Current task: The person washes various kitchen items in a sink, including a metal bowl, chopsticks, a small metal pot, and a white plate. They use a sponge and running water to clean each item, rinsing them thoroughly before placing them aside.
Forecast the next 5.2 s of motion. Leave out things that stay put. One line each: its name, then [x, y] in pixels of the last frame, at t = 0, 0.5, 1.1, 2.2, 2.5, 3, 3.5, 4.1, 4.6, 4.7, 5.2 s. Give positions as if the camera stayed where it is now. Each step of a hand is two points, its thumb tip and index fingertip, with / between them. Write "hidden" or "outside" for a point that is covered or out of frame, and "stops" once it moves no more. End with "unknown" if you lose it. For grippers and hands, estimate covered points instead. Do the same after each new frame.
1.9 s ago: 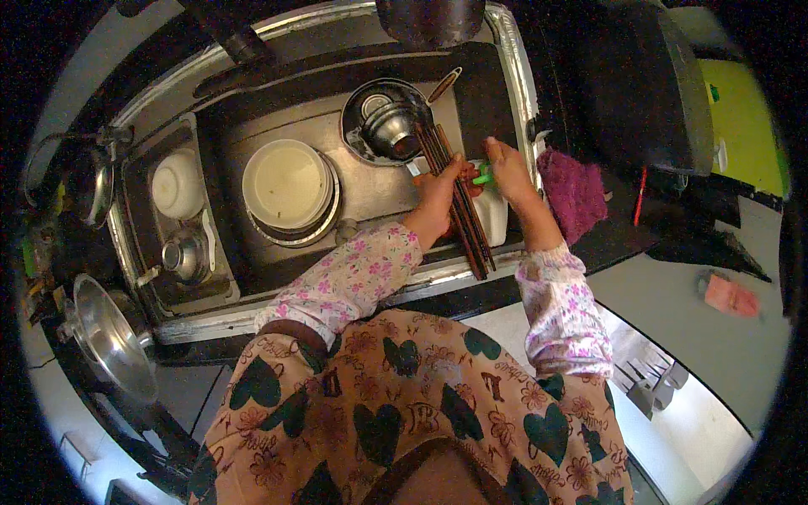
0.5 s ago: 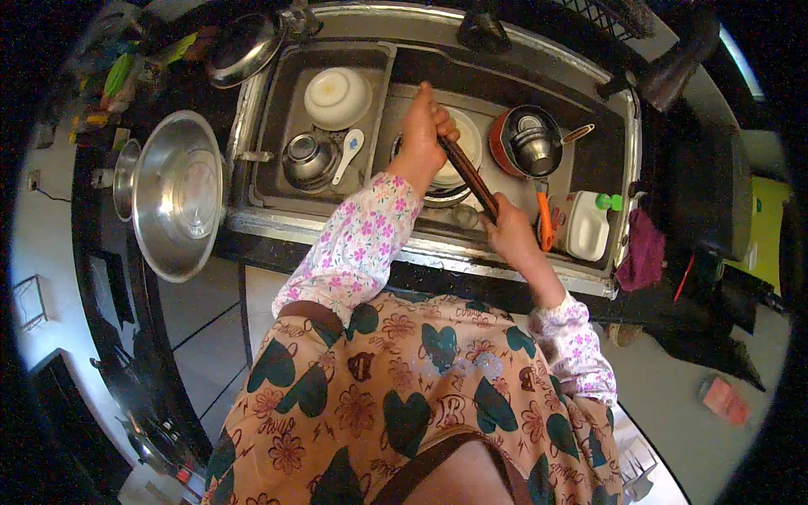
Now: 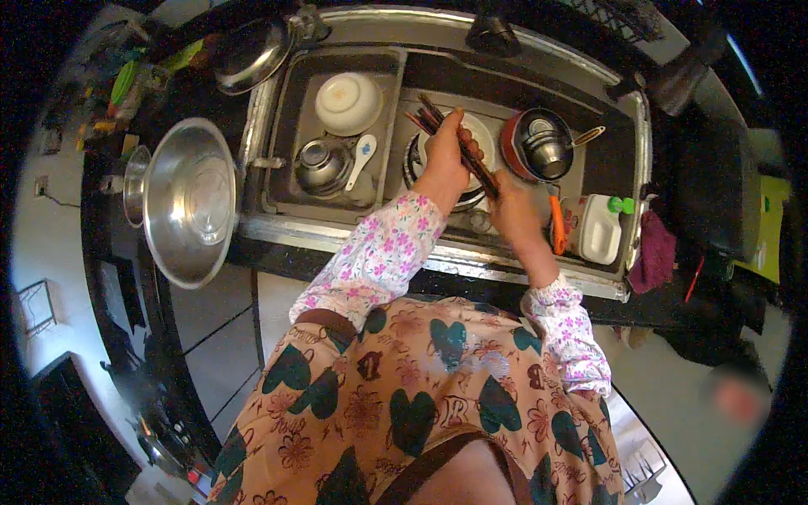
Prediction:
bundle of dark wooden chopsticks: [460, 149] [462, 141] [480, 138] [551, 139] [496, 126] [508, 148] [454, 134] [483, 147] [471, 131] [461, 147] [443, 116]
left hand: [456, 105]/[455, 127] [483, 138]/[518, 143] [491, 146]/[518, 148] [464, 124]/[485, 133] [466, 80]/[508, 81] [478, 99]/[518, 96] [457, 99]/[466, 121] [434, 71]/[448, 97] [477, 63]/[496, 80] [468, 81]/[484, 82] [420, 74]/[444, 72]
right hand: [494, 197]/[499, 186] [473, 169]/[495, 139] [475, 158]/[501, 134] [551, 90]/[543, 117] [467, 112]/[480, 83] [455, 123]/[485, 87] [475, 129]/[478, 125] [517, 198]/[524, 184] [457, 160]/[459, 143] [469, 164]/[470, 145] [479, 97]/[461, 100]

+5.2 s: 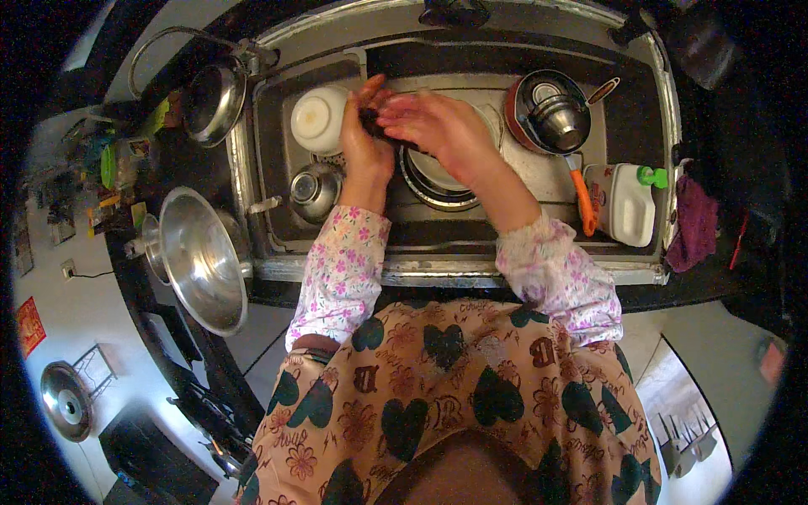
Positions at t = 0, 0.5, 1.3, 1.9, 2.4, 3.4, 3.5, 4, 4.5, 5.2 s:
bundle of dark wooden chopsticks: [391, 129] [451, 117] [444, 121] [474, 157] [443, 111] [450, 115] [444, 119] [470, 110] [515, 123] [488, 138]
left hand: [356, 93]/[382, 81] [416, 83]/[450, 71] [429, 98]/[440, 89] [468, 199]/[481, 182] [403, 83]/[432, 67] [405, 96]/[442, 82] [398, 95]/[439, 83] [408, 104]/[455, 100] [486, 166]/[482, 179] [473, 181]/[476, 192]
right hand: [421, 98]/[403, 107] [434, 79]/[440, 55] [448, 101]/[428, 86] [494, 71]/[480, 84] [435, 118]/[452, 80] [444, 106]/[444, 80] [438, 118]/[444, 84] [449, 100]/[457, 93] [528, 97]/[509, 93] [525, 120]/[522, 116]

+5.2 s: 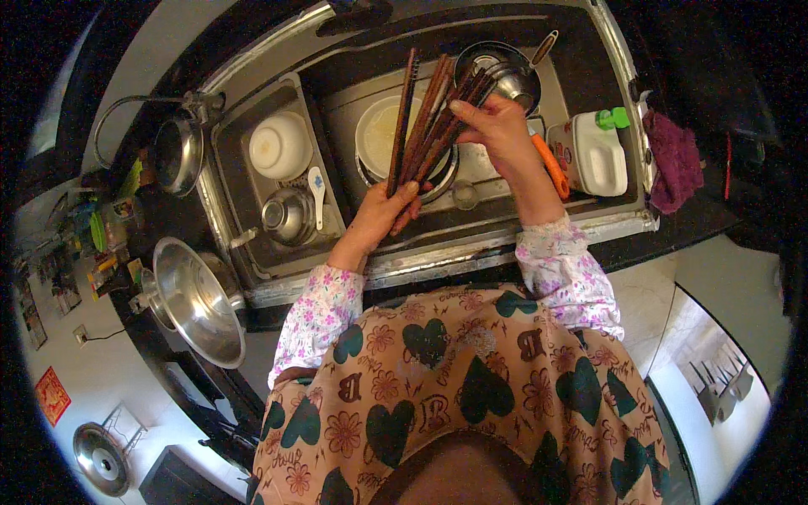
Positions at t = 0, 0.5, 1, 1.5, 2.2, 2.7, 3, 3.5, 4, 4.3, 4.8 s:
bundle of dark wooden chopsticks: [423, 133] [421, 135] [389, 137] [410, 136] [410, 146] [419, 145] [418, 146] [404, 146] [414, 150] [377, 162] [401, 186]
left hand: [416, 181]/[426, 189] [412, 182]/[419, 190] [390, 186]/[398, 191] [400, 189]/[396, 181] [393, 195]/[387, 187] [402, 194]/[394, 179] [401, 195]/[389, 177] [388, 195]/[383, 182] [395, 195]/[390, 184] [371, 198]/[384, 211] [385, 186]/[408, 193]
right hand: [455, 104]/[454, 101] [461, 103]/[463, 109] [543, 81]/[530, 76] [461, 83]/[466, 85] [451, 88]/[458, 79] [452, 89]/[456, 92] [444, 90]/[447, 97] [576, 53]/[561, 57] [456, 56]/[451, 70] [512, 39]/[502, 48] [380, 266]/[380, 259]

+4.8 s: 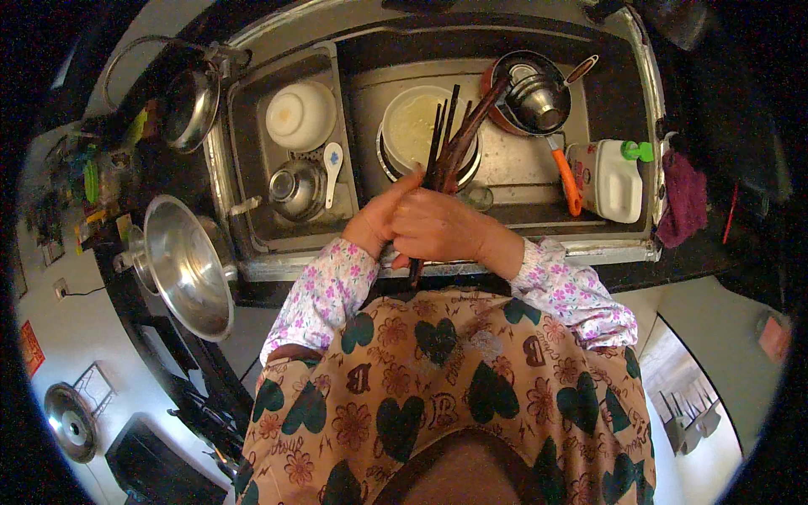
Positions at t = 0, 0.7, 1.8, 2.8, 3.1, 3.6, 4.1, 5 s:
bundle of dark wooden chopsticks: [444, 174] [466, 87] [364, 133] [413, 109] [426, 91] [415, 121] [459, 110] [463, 82]
black faucet handle: hidden outside outside outside outside outside [324, 15] [324, 15]
left hand: [427, 170]/[448, 183] [453, 135]/[439, 101] [303, 99]/[332, 88] [377, 74]/[408, 57] [417, 85]/[409, 64] [406, 65]/[420, 93] [437, 29]/[443, 80] [448, 68]/[506, 59]
right hand: [409, 251]/[411, 244] [410, 77]/[429, 63] [413, 89]/[392, 95] [415, 82]/[415, 52] [436, 60]/[418, 50] [419, 3]/outside [482, 148]/[504, 94] [459, 88]/[476, 52]

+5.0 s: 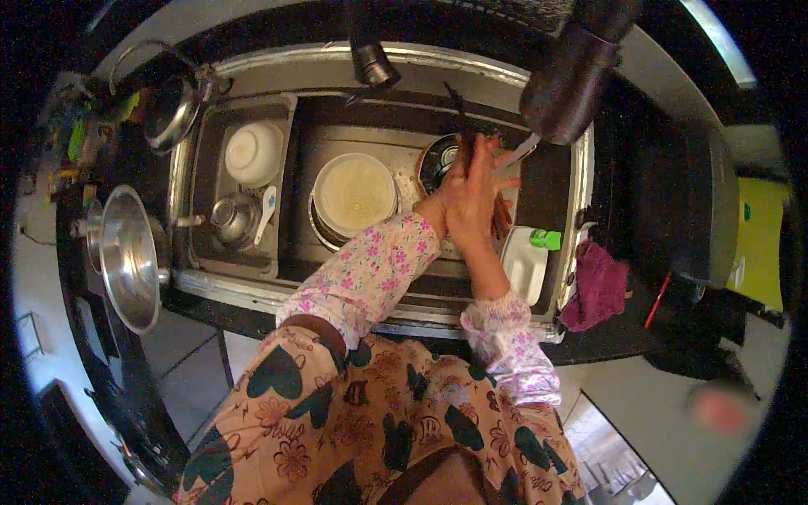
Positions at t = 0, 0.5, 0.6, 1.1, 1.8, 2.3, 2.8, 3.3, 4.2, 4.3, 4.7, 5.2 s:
bundle of dark wooden chopsticks: [470, 158] [473, 171] [459, 167] [501, 187] [468, 158] [484, 145] [484, 157] [469, 197] [509, 187] [499, 197] [474, 188] [497, 207]
left hand: [462, 145]/[503, 146] [457, 161]/[491, 168] [456, 165]/[485, 164] [432, 177]/[449, 182] [465, 150]/[497, 161] [476, 151]/[507, 160] [471, 153]/[508, 165] [487, 196]/[492, 205] [447, 194]/[450, 199] [450, 194]/[454, 199] [454, 158]/[484, 167] [494, 155]/[516, 174]
right hand: [466, 162]/[485, 137] [466, 158]/[493, 141] [448, 169]/[479, 147] [519, 150]/[520, 152] [472, 172]/[486, 146] [485, 161]/[507, 143] [474, 173]/[500, 154] [485, 217]/[487, 199] [529, 157]/[526, 164] [526, 168]/[518, 177] [462, 182]/[482, 163] [501, 163]/[515, 140]

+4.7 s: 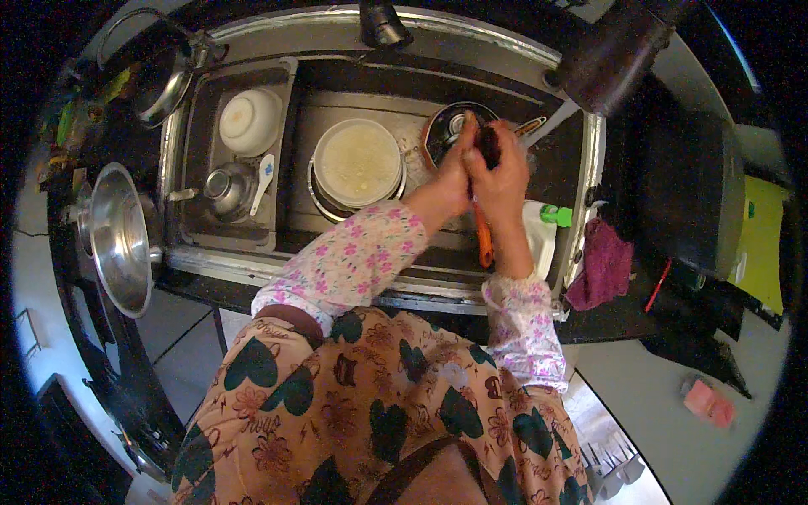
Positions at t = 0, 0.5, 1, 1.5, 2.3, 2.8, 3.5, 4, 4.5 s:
bundle of dark wooden chopsticks: [487, 151] [511, 176] [496, 176] [517, 183] [524, 165] [480, 140] [531, 154] [508, 136] [512, 181]
left hand: [466, 116]/[499, 130] [510, 117]/[532, 142] [509, 119]/[535, 140] [515, 103]/[538, 128] [545, 125]/[558, 136] [476, 89]/[490, 110] [565, 82]/[537, 106] [507, 51]/[511, 83] [541, 135]/[548, 133]
right hand: [474, 143]/[497, 124] [518, 126]/[534, 104] [507, 147]/[528, 122] [541, 124]/[542, 109] [558, 126]/[558, 111] [527, 155]/[546, 129] [511, 203]/[489, 185] [497, 183]/[513, 172] [495, 169]/[505, 163]

